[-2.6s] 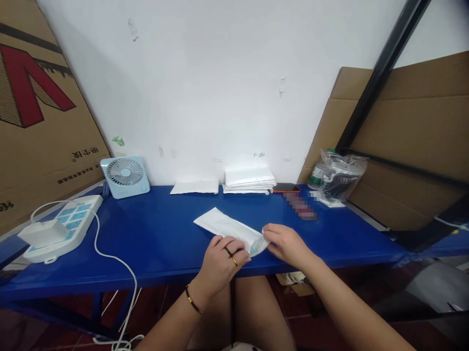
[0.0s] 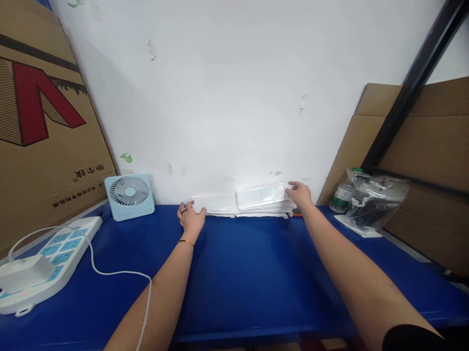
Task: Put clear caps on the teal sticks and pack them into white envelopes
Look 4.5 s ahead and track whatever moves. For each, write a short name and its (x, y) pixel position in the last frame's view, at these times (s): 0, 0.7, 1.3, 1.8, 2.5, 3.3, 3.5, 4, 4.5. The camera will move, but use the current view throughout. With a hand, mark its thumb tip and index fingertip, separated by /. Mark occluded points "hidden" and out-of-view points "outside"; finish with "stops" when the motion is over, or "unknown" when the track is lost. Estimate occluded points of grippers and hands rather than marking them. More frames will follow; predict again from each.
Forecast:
white padded envelope: (214, 202) (224, 207) stops
white padded envelope: (264, 195) (248, 227) (250, 234) (233, 225) (204, 218) (194, 235) stops
teal plastic stick: hidden hidden hidden hidden hidden hidden hidden (249, 254) (249, 235)
left hand: (204, 208)/(194, 203) (229, 237)/(240, 219) (226, 237)/(240, 222) (206, 228)/(223, 207) (187, 233)/(194, 205) (275, 258)/(271, 237) (258, 240)/(255, 236) (255, 251)/(253, 249) (248, 236)/(247, 232)
right hand: (287, 190)/(288, 183) (280, 217)/(282, 206) (276, 216)/(274, 214) (267, 263)/(252, 241) (272, 242)/(261, 225) (279, 262)/(268, 236) (274, 236)/(272, 236) (269, 249)/(264, 246) (276, 236)/(278, 234)

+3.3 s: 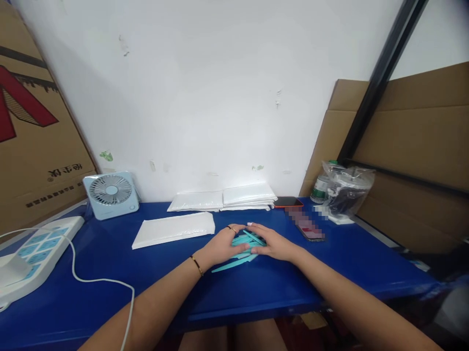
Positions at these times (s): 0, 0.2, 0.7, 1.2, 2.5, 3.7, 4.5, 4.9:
teal plastic stick: hidden hidden (228, 245) (229, 227) (227, 227) hidden hidden hidden
teal plastic stick: hidden (268, 249) (268, 249) (268, 249) (237, 219) hidden hidden hidden
left hand: (249, 246)/(248, 227) (235, 231)/(234, 228) (232, 241)/(232, 240) (228, 228)/(228, 224) (225, 216)/(225, 226) (224, 227)/(223, 230) (222, 232)/(221, 229) (235, 239)/(231, 240)
right hand: (253, 250)/(245, 227) (250, 227)/(250, 227) (247, 239)/(243, 236) (253, 227)/(257, 225) (253, 222)/(255, 226) (257, 227)/(258, 226) (259, 230)/(260, 225) (255, 238)/(255, 236)

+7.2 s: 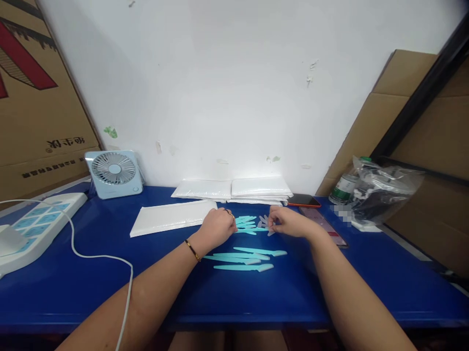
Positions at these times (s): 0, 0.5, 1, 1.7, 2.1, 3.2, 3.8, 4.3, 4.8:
teal plastic stick: (259, 252) (254, 248) (247, 233) hidden hidden hidden hidden hidden hidden
teal plastic stick: (232, 259) (232, 259) (232, 259) (233, 260) (243, 238) hidden hidden hidden hidden
teal plastic stick: (243, 267) (243, 267) (243, 267) (243, 267) (243, 267) (241, 220) (234, 210) stops
clear plastic cap: (266, 266) (266, 266) (266, 266) (266, 266) (266, 266) (269, 207) (270, 205) (256, 208) (259, 207)
left hand: (235, 228)/(232, 232) (243, 247)/(240, 247) (242, 252)/(238, 244) (242, 258)/(236, 252) (239, 233)/(234, 235) (243, 225)/(237, 226) (237, 215)/(235, 221) (236, 214)/(234, 217) (236, 213)/(232, 215)
right hand: (272, 230)/(271, 229) (278, 255)/(277, 251) (270, 236)/(272, 233) (271, 230)/(271, 230) (262, 238)/(265, 239) (269, 213)/(265, 208) (272, 204)/(271, 204) (261, 208)/(262, 209) (264, 205)/(266, 207)

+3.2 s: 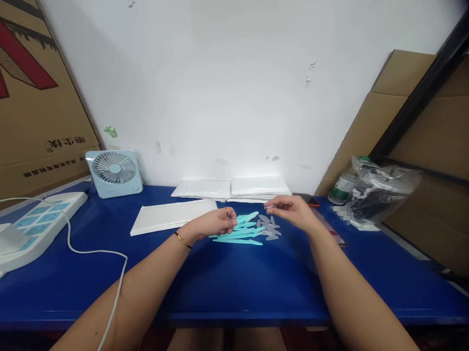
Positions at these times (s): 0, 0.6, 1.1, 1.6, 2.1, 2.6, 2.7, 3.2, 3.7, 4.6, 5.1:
teal plastic stick: (240, 219) (234, 209) (234, 213) (233, 209) (246, 201) (238, 221) (238, 221) (238, 221) hidden hidden hidden
teal plastic stick: hidden hidden hidden hidden hidden hidden hidden (239, 237) (237, 224) (239, 219) (239, 219)
clear plastic cap: (267, 207) (269, 204) (255, 208) (258, 206) (263, 202) hidden hidden hidden hidden hidden hidden
left hand: (242, 225)/(236, 226) (237, 214)/(235, 220) (235, 214)/(233, 217) (235, 212)/(231, 215) (233, 217)/(232, 207) (246, 246)/(250, 240) (246, 242)/(247, 242) (245, 237)/(242, 239) (241, 225)/(236, 227) (242, 239)/(239, 238) (239, 234)/(238, 236)
right hand: (268, 213)/(264, 208) (271, 203)/(270, 203) (260, 207)/(261, 209) (263, 204)/(265, 207) (266, 201)/(266, 202) (258, 219)/(255, 216) (261, 218)/(259, 214) (266, 216)/(263, 216) (265, 219)/(262, 218) (267, 219)/(267, 219) (267, 218)/(266, 218)

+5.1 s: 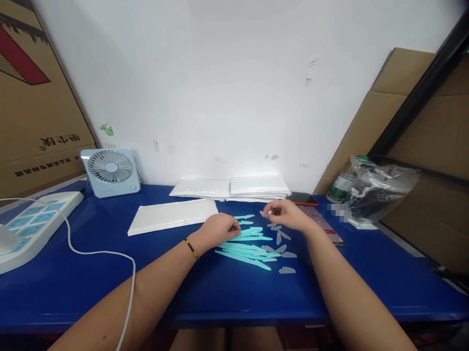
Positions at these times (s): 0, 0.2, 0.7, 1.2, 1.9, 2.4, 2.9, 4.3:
teal plastic stick: hidden hidden hidden (243, 236) (243, 216) (244, 220) hidden hidden
clear plastic cap: hidden hidden hidden (273, 218) (262, 209) (258, 214) hidden hidden
left hand: (239, 232)/(238, 234) (238, 227)/(236, 231) (239, 224)/(238, 227) (239, 234)/(237, 235) (239, 218)/(235, 222) (242, 219)/(240, 224) (240, 238)/(238, 233) (242, 242)/(239, 240)
right hand: (267, 216)/(266, 217) (266, 219)/(265, 220) (260, 223)/(257, 223) (274, 218)/(276, 218) (266, 213)/(266, 210) (262, 217)/(263, 217) (275, 229)/(274, 226) (276, 234)/(276, 232)

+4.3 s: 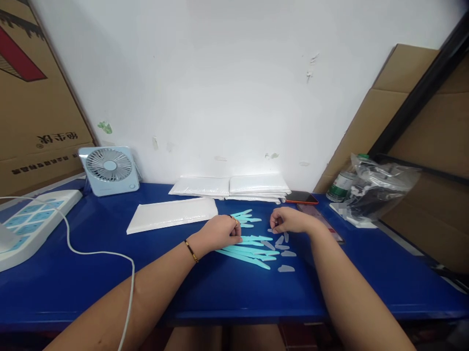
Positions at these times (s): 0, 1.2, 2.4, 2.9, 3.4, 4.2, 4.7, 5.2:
teal plastic stick: hidden hidden (241, 241) (241, 241) (241, 240) (235, 217) stops
clear plastic cap: hidden hidden (269, 231) (258, 226) hidden hidden hidden hidden
clear plastic cap: hidden hidden (269, 246) (269, 246) (267, 244) (260, 209) stops
left hand: (242, 242)/(239, 239) (243, 244)/(243, 241) (237, 231)/(233, 235) (238, 224)/(235, 226) (239, 241)/(234, 239) (238, 219)/(234, 222) (236, 218)/(231, 221) (235, 220)/(229, 221)
right hand: (276, 234)/(275, 231) (280, 238)/(275, 237) (271, 235)/(273, 233) (259, 228)/(260, 227) (272, 247)/(269, 244) (262, 209)/(262, 208) (261, 210)/(259, 211) (259, 211)/(257, 213)

